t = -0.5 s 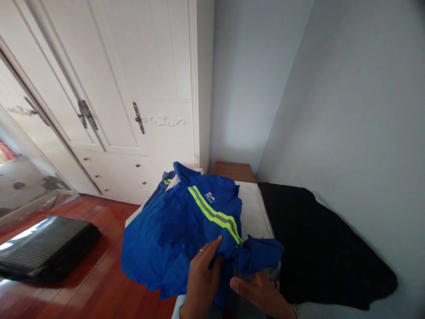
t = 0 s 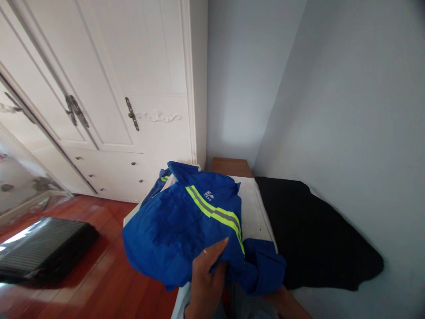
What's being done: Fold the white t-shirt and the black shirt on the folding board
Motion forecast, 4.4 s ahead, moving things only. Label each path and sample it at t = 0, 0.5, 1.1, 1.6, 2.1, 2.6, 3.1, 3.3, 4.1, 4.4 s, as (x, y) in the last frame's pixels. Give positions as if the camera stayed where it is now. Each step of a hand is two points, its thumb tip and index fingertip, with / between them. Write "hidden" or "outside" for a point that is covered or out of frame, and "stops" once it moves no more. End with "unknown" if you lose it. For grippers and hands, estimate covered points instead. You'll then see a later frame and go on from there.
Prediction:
blue work shirt with reflective stripe: (193, 230) (201, 234) (217, 240) (216, 241) (225, 235) (227, 212) (228, 233) (226, 234) (228, 236) (231, 234)
left hand: (219, 259)/(229, 243) (248, 303)/(243, 262) (210, 248)/(205, 233) (202, 219)/(198, 212) (182, 177)/(172, 171) (136, 142)/(133, 143) (161, 184)/(157, 184) (165, 181)/(161, 176) (151, 200)/(141, 198) (155, 213)/(157, 209)

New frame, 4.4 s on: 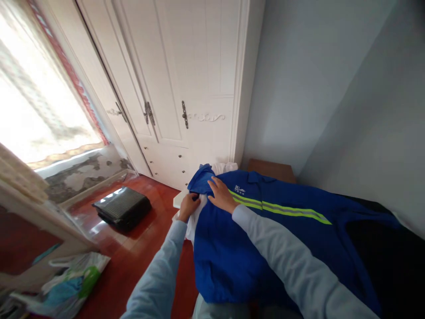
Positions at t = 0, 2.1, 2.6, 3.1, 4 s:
blue work shirt with reflective stripe: (266, 237) (265, 232) (258, 233) (260, 227) (260, 234)
left hand: (196, 198)/(198, 195) (201, 195)/(200, 190) (192, 186)/(196, 188) (199, 202)/(196, 197) unknown
right hand: (211, 196)/(208, 184) (195, 196)/(190, 185) (249, 215)/(245, 207) (356, 306)/(352, 313) outside

